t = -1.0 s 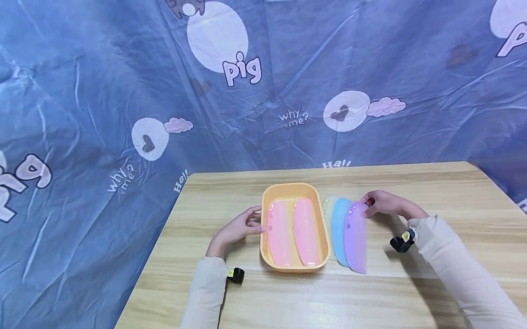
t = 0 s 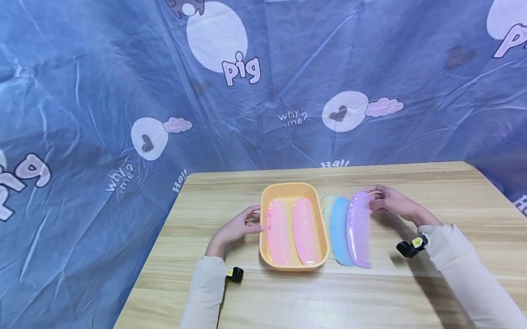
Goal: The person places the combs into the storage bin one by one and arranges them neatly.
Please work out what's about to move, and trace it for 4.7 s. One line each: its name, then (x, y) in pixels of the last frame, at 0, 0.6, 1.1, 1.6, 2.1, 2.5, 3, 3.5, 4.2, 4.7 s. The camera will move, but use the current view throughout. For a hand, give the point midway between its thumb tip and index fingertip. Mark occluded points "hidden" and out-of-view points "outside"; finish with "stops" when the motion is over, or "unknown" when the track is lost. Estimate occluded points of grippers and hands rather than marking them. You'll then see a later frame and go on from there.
purple comb: (358, 229) (362, 224) (360, 214) (349, 207) (328, 204) (319, 209) (309, 218) (307, 223) stops
right hand: (375, 202) (377, 193) (376, 182) (366, 174) (344, 171) (332, 176) (324, 184) (320, 191) (314, 194) (315, 193)

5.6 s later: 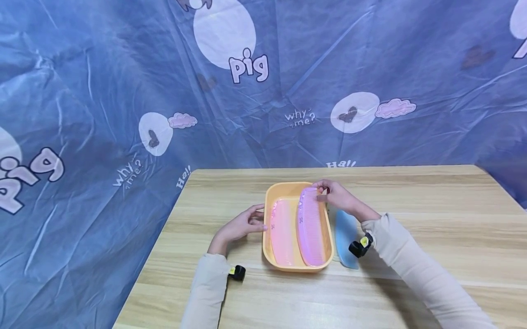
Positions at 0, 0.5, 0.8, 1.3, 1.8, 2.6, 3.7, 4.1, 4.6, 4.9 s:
right hand: (320, 194) (324, 192) (328, 190) (343, 189) (357, 195) (364, 203) (362, 210) stops

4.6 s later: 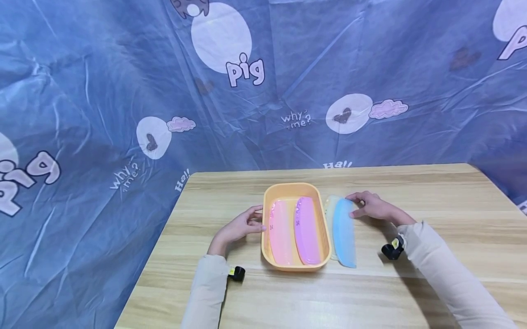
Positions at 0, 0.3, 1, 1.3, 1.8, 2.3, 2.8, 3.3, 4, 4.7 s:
light blue comb: (343, 232) (344, 233) (344, 232) (345, 231) (344, 230) (347, 220) (353, 208) (340, 201) (302, 207) (284, 221)
right hand: (354, 209) (357, 211) (364, 209) (366, 207) (365, 205) (371, 194) (379, 181) (365, 173) (323, 176) (299, 190)

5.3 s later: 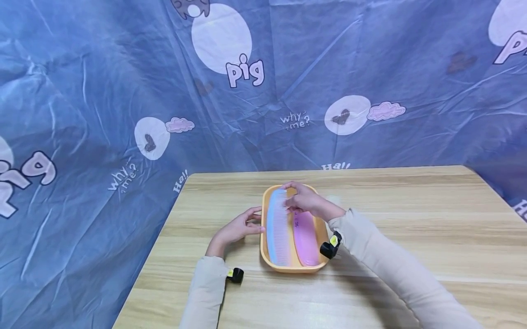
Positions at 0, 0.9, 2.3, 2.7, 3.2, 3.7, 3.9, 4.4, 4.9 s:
right hand: (288, 198) (287, 203) (289, 189) (301, 182) (319, 179) (331, 184) (335, 186) (338, 192) (337, 196)

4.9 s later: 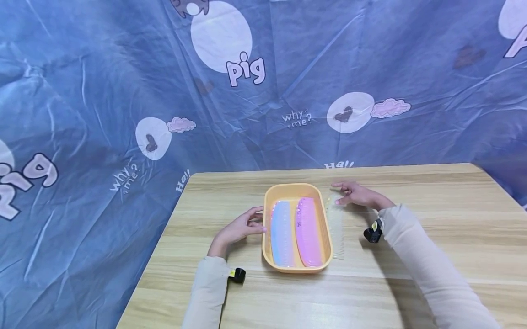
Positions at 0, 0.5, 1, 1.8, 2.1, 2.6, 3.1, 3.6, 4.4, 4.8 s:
pale yellow translucent comb: (335, 226) (335, 226) (335, 226) (337, 225) (338, 224) (340, 224) (342, 219) (350, 213) (356, 208) (345, 208)
right hand: (340, 195) (337, 200) (338, 203) (347, 203) (351, 203) (353, 201) (357, 196) (366, 186) (371, 178) (359, 176)

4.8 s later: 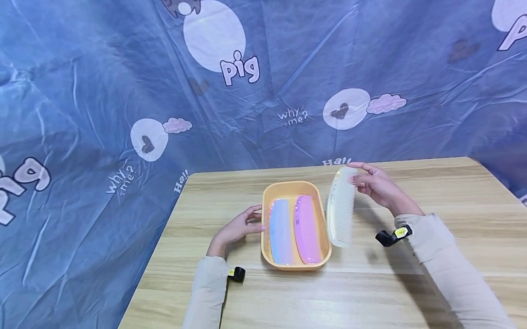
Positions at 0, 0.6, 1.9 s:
pale yellow translucent comb: (341, 207) (321, 210) (310, 221)
right hand: (355, 173) (333, 176) (317, 189)

